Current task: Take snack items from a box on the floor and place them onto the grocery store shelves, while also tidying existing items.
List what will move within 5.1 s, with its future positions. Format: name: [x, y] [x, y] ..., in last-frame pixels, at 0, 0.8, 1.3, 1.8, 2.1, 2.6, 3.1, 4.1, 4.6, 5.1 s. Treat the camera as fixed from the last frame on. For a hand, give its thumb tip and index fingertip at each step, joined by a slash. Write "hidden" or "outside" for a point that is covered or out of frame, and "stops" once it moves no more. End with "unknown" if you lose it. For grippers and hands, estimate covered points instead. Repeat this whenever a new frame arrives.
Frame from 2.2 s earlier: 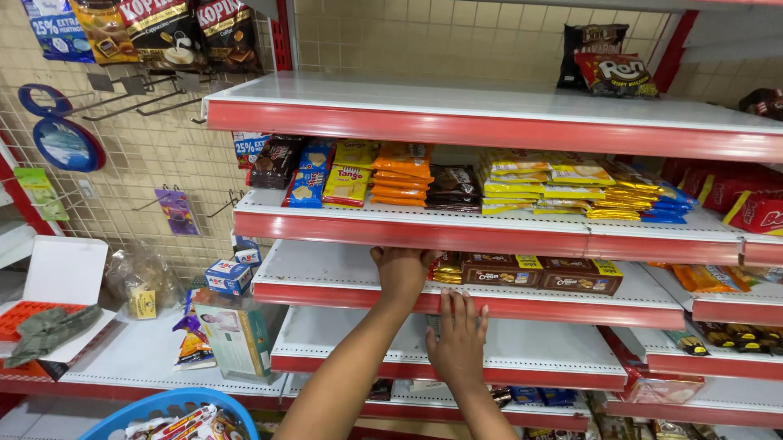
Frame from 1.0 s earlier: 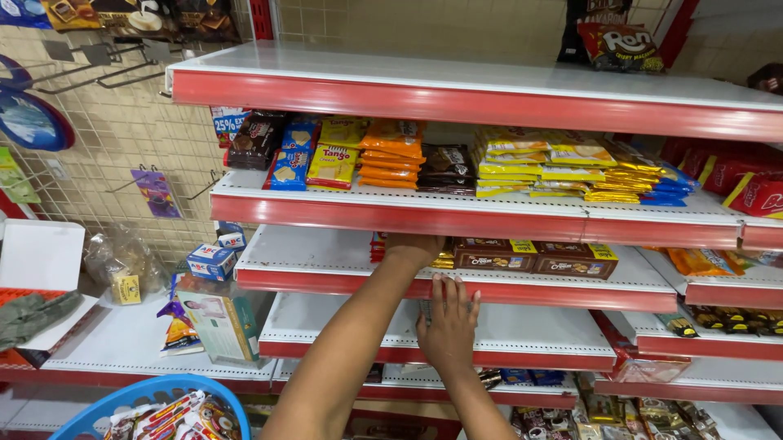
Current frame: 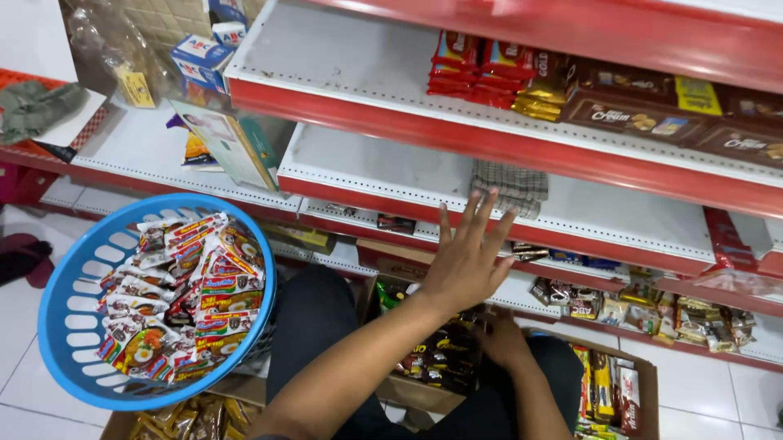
checkered cloth: [509, 187] [509, 187] [509, 187] [509, 187] [509, 187] [509, 187] [505, 177] [426, 292] [499, 271] [397, 316]
red and yellow biscuit pack: [582, 376] [582, 376] [582, 376] [588, 388] [582, 390] [567, 294] [420, 284] [439, 297] [420, 289] [397, 271]
left hand: [515, 261]/[512, 207] [624, 403]/[617, 398] [573, 422]/[567, 408] [589, 429]/[571, 401] [614, 422]/[585, 387] [557, 321]/[566, 297] [422, 297]/[426, 272] [398, 266]/[443, 279] [417, 273]/[422, 261] [358, 259]/[403, 253]
right hand: [473, 330]/[479, 314] [577, 427]/[589, 422] [572, 415]/[572, 419] [554, 409]/[568, 416] [555, 406]/[558, 407] [562, 345]/[568, 329] [495, 191]/[523, 166] [439, 319]/[438, 280] [491, 289]/[496, 268] [406, 344]/[404, 309]

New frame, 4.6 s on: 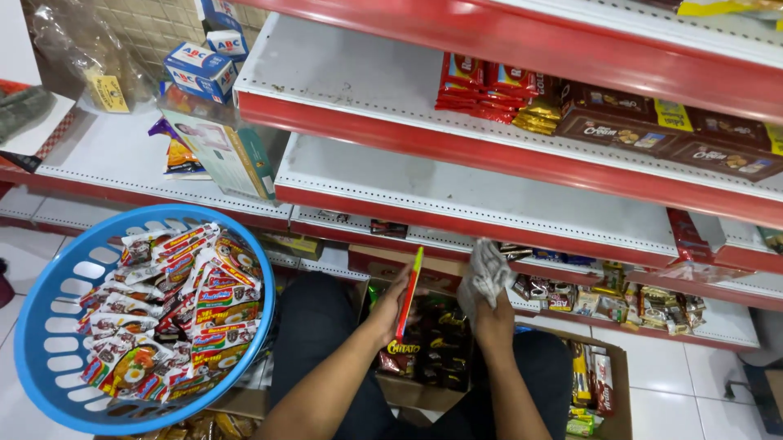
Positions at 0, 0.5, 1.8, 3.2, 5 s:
checkered cloth: [487, 275] [392, 326] [488, 211] stops
red and yellow biscuit pack: [409, 295] [386, 278] [447, 254] [457, 79] hidden
left hand: [405, 279]/[409, 266] [346, 268]/[390, 260] [439, 305]/[431, 262] [459, 55]/[447, 27] [565, 376]/[566, 366]
right hand: [478, 292]/[482, 272] [399, 351]/[395, 316] [452, 288]/[456, 259] [515, 189]/[563, 154] [532, 425]/[528, 434]

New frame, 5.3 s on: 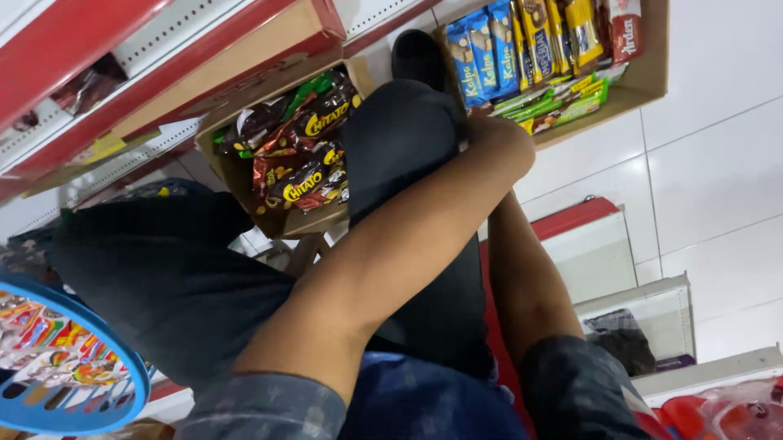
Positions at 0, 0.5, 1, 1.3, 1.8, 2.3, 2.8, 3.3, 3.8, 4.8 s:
checkered cloth: outside outside outside outside outside outside outside outside outside [146, 308]
blue Kalpa wafer bar: [504, 46] [504, 46] [487, 58] [484, 57] [509, 80] [560, 325] outside outside outside outside
left hand: [514, 148]/[506, 138] [515, 158]/[505, 146] [520, 163]/[513, 154] [526, 146]/[514, 131] [531, 147]/[525, 130] [538, 137]/[510, 106] [183, 265]/[177, 221] [183, 197]/[184, 167] [194, 192]/[208, 176] [132, 192]/[130, 148]
right hand: [513, 139]/[520, 143] [516, 95]/[533, 83] [489, 99]/[529, 79] [484, 100]/[513, 84] [481, 111]/[511, 95] [532, 153]/[539, 135] [159, 280]/[153, 251] outside outside [221, 254]/[187, 236]

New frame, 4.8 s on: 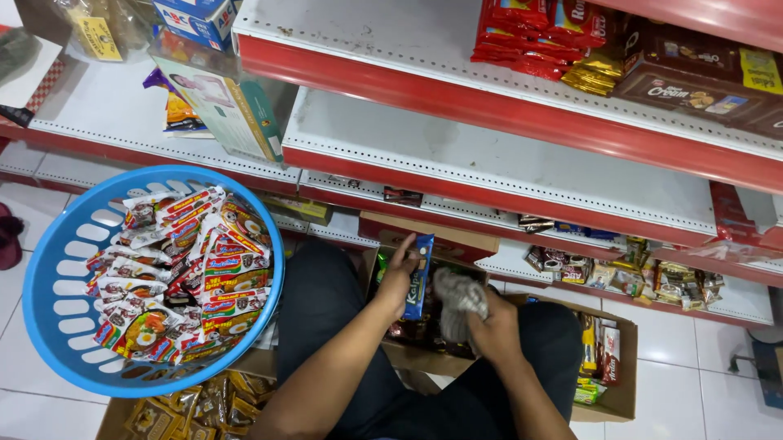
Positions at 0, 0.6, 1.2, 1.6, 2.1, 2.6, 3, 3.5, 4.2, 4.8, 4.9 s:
checkered cloth: [459, 299] [411, 288] [526, 152] [515, 146] stops
blue Kalpa wafer bar: [416, 277] [407, 267] [439, 275] [434, 259] [420, 95] [455, 31] [454, 23] [462, 20] [483, 27] stops
left hand: [416, 253]/[419, 237] [374, 242]/[413, 238] [436, 269]/[421, 241] [427, 250]/[433, 241] [424, 113]/[413, 99] outside [448, 11]/outside [449, 9]/outside [427, 90]/[412, 51] [612, 313]/[618, 311] [627, 327]/[630, 315]
right hand: [471, 306]/[464, 287] [419, 315]/[411, 283] [493, 182]/[523, 149] [453, 251]/[456, 237] [512, 143]/[540, 112] [520, 147]/[587, 101] [526, 146]/[584, 101] [529, 147]/[585, 101] [533, 191]/[591, 143] [552, 361]/[551, 366] [530, 357]/[533, 356]

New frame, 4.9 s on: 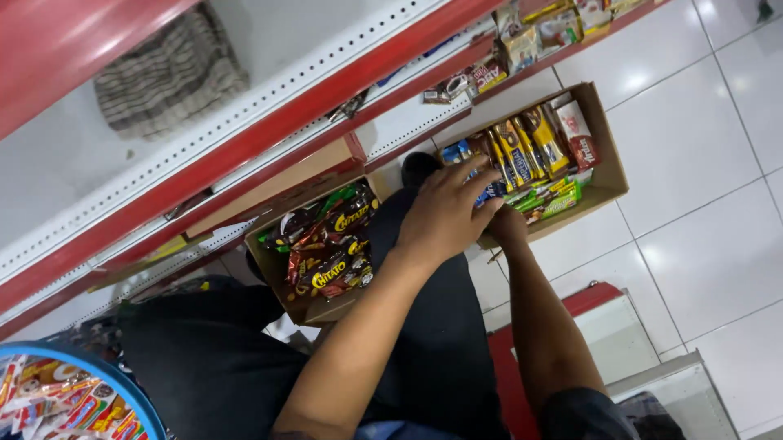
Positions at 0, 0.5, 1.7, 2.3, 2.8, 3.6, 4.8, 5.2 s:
checkered cloth: [169, 73] [169, 73] [169, 73] [169, 73] [181, 65] [255, 369] [134, 197] [134, 85]
blue Kalpa wafer bar: [467, 156] [467, 156] [500, 166] [270, 274] [279, 261] [266, 259] [274, 252] [278, 244]
left hand: [494, 201]/[495, 179] [505, 188]/[489, 171] [504, 186]/[475, 176] [262, 292]/[256, 262] [249, 288]/[256, 252] [199, 286]/[233, 256] [223, 270]/[239, 239] [250, 289]/[243, 248]
right hand: [483, 217]/[489, 211] [472, 199]/[481, 198] [508, 198]/[506, 202] [233, 222]/[217, 183] [204, 96]/[207, 70] [285, 368]/[246, 366] [172, 226]/[136, 198] [142, 160]/[137, 89]

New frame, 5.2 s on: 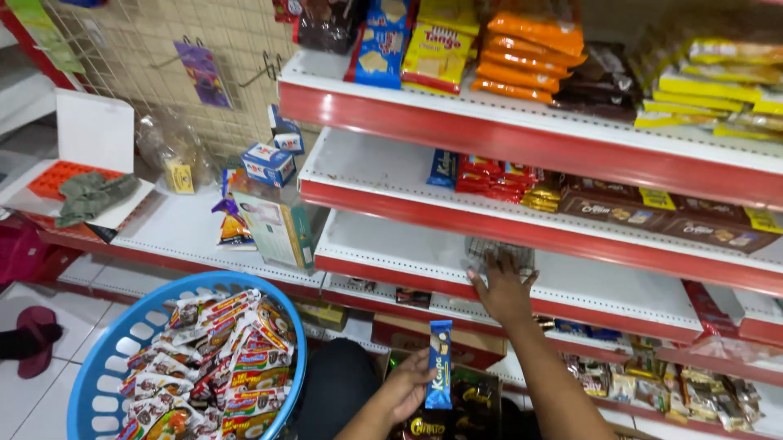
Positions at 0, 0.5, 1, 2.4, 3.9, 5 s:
blue Kalpa wafer bar: [439, 364] [426, 227] hidden [436, 162] hidden hidden
blue Kalpa wafer bar: [631, 403] [631, 403] [631, 403] [631, 403] [631, 403] [530, 411]
left hand: [435, 371]/[436, 347] [427, 244]/[420, 228] [442, 145]/[429, 118] [442, 154]/[434, 142] outside [539, 410]/[536, 397]
right hand: [469, 275]/[488, 256] [515, 255]/[537, 226] [505, 253]/[538, 225] [510, 251]/[538, 222] outside outside

